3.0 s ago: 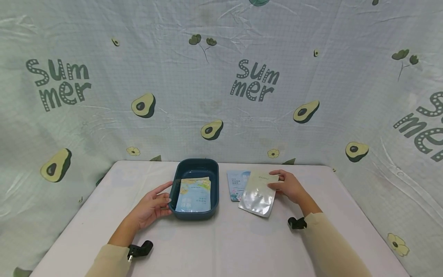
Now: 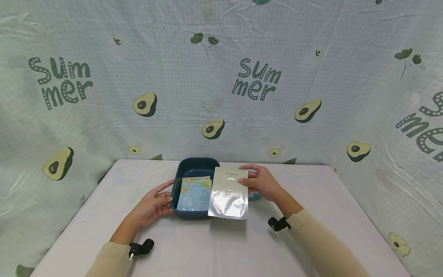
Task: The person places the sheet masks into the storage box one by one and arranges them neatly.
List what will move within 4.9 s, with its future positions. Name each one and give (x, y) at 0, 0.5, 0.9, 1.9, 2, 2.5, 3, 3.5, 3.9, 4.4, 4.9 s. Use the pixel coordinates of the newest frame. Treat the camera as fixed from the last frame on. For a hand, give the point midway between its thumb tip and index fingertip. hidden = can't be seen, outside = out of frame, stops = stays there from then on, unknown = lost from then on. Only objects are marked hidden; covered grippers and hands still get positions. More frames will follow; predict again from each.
cream and silver sheet mask packet: (229, 192) (219, 190) (210, 186) (199, 183) (199, 184) (197, 187) (196, 188) (196, 189) (195, 192) stops
right hand: (235, 174) (225, 172) (217, 169) (207, 165) (206, 166) (204, 169) (205, 171) (207, 171) (212, 169) (217, 172) (224, 174)

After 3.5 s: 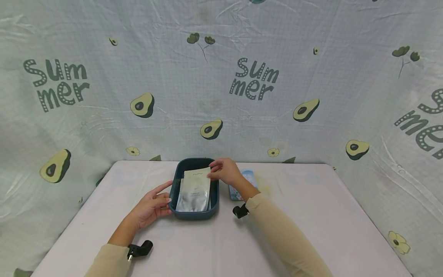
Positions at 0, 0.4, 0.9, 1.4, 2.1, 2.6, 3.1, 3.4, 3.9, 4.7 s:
right hand: (205, 171) (210, 170) (216, 172) (222, 175) (232, 175) (240, 174) (243, 172) stops

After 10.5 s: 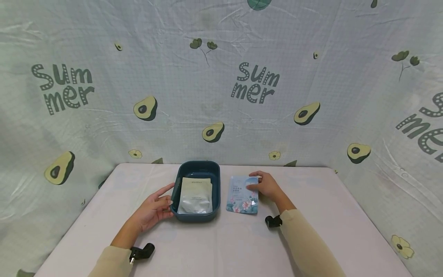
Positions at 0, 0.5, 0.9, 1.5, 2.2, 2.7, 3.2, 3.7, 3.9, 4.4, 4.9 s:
blue floral sheet mask packet: (243, 195) (243, 198) (241, 202) (240, 205) (239, 205) (236, 204) (230, 201) (223, 198) (218, 196) (211, 194) (203, 192)
right hand: (246, 182) (245, 184) (243, 188) (242, 190) (241, 189) (238, 188) (233, 185) (226, 182) (223, 180) (216, 178) (208, 175)

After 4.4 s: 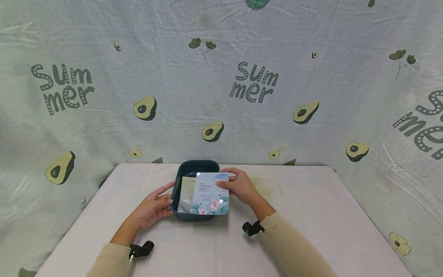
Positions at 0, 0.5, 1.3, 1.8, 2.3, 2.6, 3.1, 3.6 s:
blue floral sheet mask packet: (210, 193) (203, 191) (197, 190) (195, 190) (196, 192) (196, 193) (197, 193) (197, 197)
right hand: (215, 177) (207, 175) (200, 174) (199, 174) (202, 176) (204, 177) (206, 177) (211, 178)

